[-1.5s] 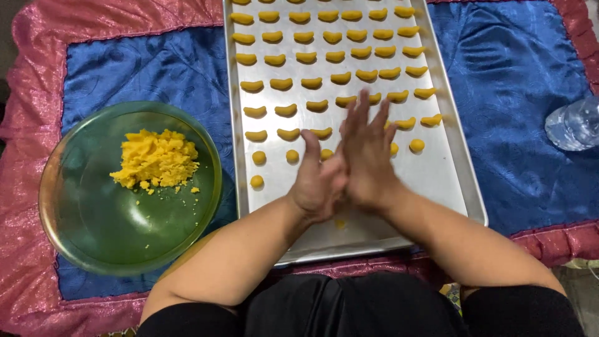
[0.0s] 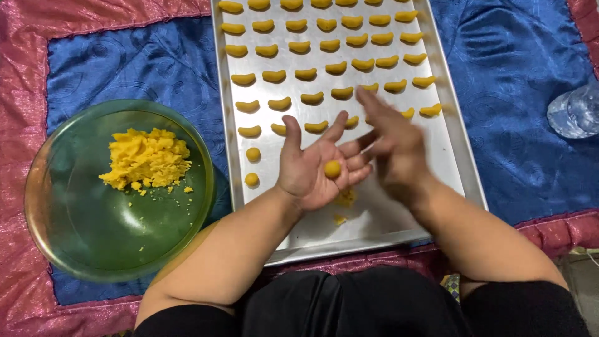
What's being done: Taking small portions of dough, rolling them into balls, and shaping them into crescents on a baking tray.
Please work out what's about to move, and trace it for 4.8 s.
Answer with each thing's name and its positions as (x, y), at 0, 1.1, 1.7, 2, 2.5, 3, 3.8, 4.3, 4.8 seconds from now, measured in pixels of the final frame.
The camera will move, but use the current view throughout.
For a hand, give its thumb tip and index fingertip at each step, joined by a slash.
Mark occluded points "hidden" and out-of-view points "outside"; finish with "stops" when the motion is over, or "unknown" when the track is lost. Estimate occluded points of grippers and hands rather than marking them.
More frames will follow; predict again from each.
left hand: (276, 119)/(347, 110) (272, 117)/(344, 102) (282, 122)/(346, 111) (283, 128)/(336, 114) (296, 134)/(372, 124) (310, 135)/(368, 132) (304, 141)/(354, 142) (291, 126)/(360, 129) (288, 133)/(356, 115)
right hand: (345, 153)/(359, 97) (361, 199)/(355, 194) (347, 161)/(339, 142) (307, 217)/(310, 142) (310, 164)/(365, 87) (305, 202)/(344, 104) (318, 179)/(339, 111) (340, 192)/(340, 94) (324, 168)/(345, 104)

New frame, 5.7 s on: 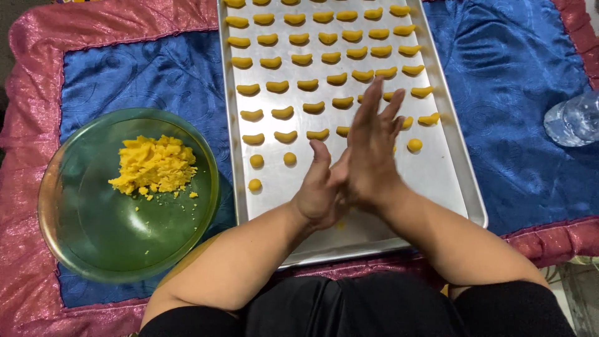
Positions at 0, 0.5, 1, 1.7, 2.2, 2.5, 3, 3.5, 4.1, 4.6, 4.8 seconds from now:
yellow dough ball: hidden hidden (344, 181) (441, 143) (433, 145) (444, 144) stops
left hand: (306, 143)/(363, 121) (307, 139)/(352, 157) (292, 133)/(357, 132) (317, 131)/(350, 133) (293, 124)/(323, 118) (296, 118)/(325, 111) (302, 115)/(330, 108) (325, 128)/(355, 129) (285, 157)/(342, 128) (291, 142)/(353, 150) (299, 147)/(362, 143)
right hand: (331, 185)/(365, 97) (307, 192)/(334, 120) (318, 202)/(322, 126) (427, 151)/(430, 136) (427, 153)/(434, 141) (386, 196)/(385, 179) (349, 204)/(349, 202) (365, 195)/(354, 186) (309, 230)/(299, 146) (319, 225)/(340, 135) (304, 243)/(328, 145)

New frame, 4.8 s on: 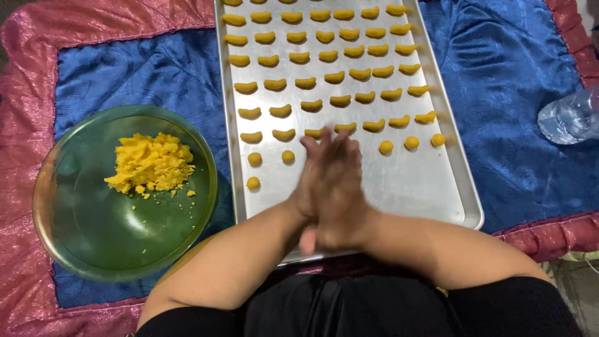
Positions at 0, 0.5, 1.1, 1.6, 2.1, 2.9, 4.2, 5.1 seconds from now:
left hand: (294, 143)/(357, 139) (286, 135)/(356, 143) (304, 139)/(364, 141) (298, 147)/(363, 138) (293, 134)/(366, 145) (283, 125)/(366, 136) (281, 131)/(333, 131) (293, 133)/(373, 151)
right hand: (301, 240)/(324, 140) (313, 239)/(339, 133) (303, 233)/(336, 130) (305, 255)/(321, 156) (376, 178)/(358, 93) (349, 175)/(341, 140) (307, 241)/(306, 159) (313, 234)/(320, 147)

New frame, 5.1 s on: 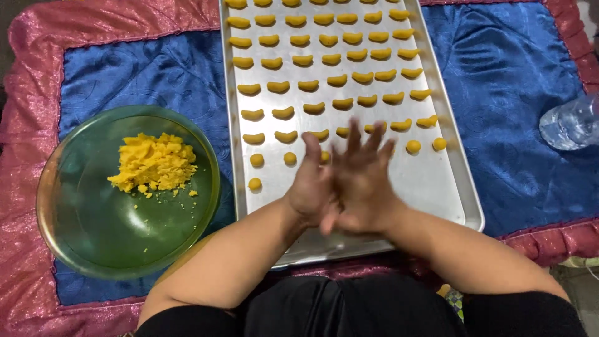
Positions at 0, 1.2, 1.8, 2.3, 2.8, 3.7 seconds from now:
left hand: (295, 133)/(374, 151) (298, 140)/(367, 130) (312, 135)/(383, 136) (295, 130)/(357, 127) (299, 140)/(365, 137) (310, 139)/(374, 137)
right hand: (314, 233)/(321, 146) (322, 234)/(333, 161) (337, 197)/(370, 109) (308, 253)/(301, 168) (315, 249)/(323, 167) (338, 216)/(350, 129)

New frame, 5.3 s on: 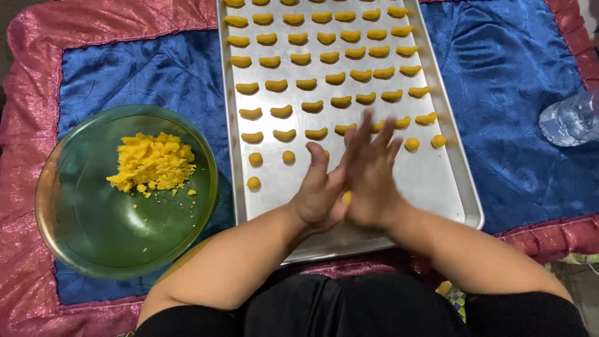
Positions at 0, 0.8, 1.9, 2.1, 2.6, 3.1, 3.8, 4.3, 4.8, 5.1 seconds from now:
yellow dough ball: (347, 198) hidden hidden hidden hidden hidden (399, 165) (438, 166) (448, 166) (448, 166)
left hand: (301, 140)/(375, 132) (293, 123)/(357, 122) (290, 124)/(340, 102) (286, 125)/(352, 111) (295, 132)/(357, 127) (297, 122)/(360, 126) (329, 132)/(358, 138) (313, 125)/(336, 122) (318, 121)/(336, 118) (320, 118)/(338, 113)
right hand: (329, 220)/(340, 131) (312, 204)/(317, 130) (307, 201)/(323, 121) (328, 156)/(350, 97) (328, 150)/(356, 86) (330, 160)/(337, 97) (391, 175)/(394, 156) (432, 173)/(441, 163) (386, 192)/(383, 189) (341, 222)/(326, 183)

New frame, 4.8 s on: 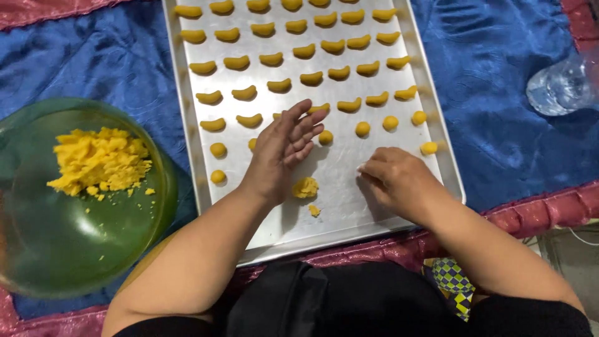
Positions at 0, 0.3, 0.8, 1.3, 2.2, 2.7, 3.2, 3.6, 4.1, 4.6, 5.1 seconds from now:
small yellow dough piece: (314, 211) (314, 211) (327, 189) (339, 169) (296, 156) (296, 155) (310, 167) hidden hidden hidden hidden
left hand: (284, 109)/(308, 102) (286, 106)/(310, 96) (287, 108)/(310, 97) (297, 111)/(315, 101) (266, 105)/(318, 103) (268, 108)/(318, 102) (249, 108)/(317, 106) (237, 148)/(286, 96) (232, 125)/(320, 105) (253, 127)/(327, 103) (277, 190)/(310, 104)
right hand: (366, 181)/(363, 177) (317, 216)/(300, 175) (314, 189)/(313, 188) (335, 181)/(328, 169) (322, 200)/(321, 197) (335, 173)/(331, 179) (273, 173)/(271, 94) (261, 177)/(272, 97) (279, 236)/(285, 128) (281, 141)/(320, 76) (277, 240)/(280, 130)

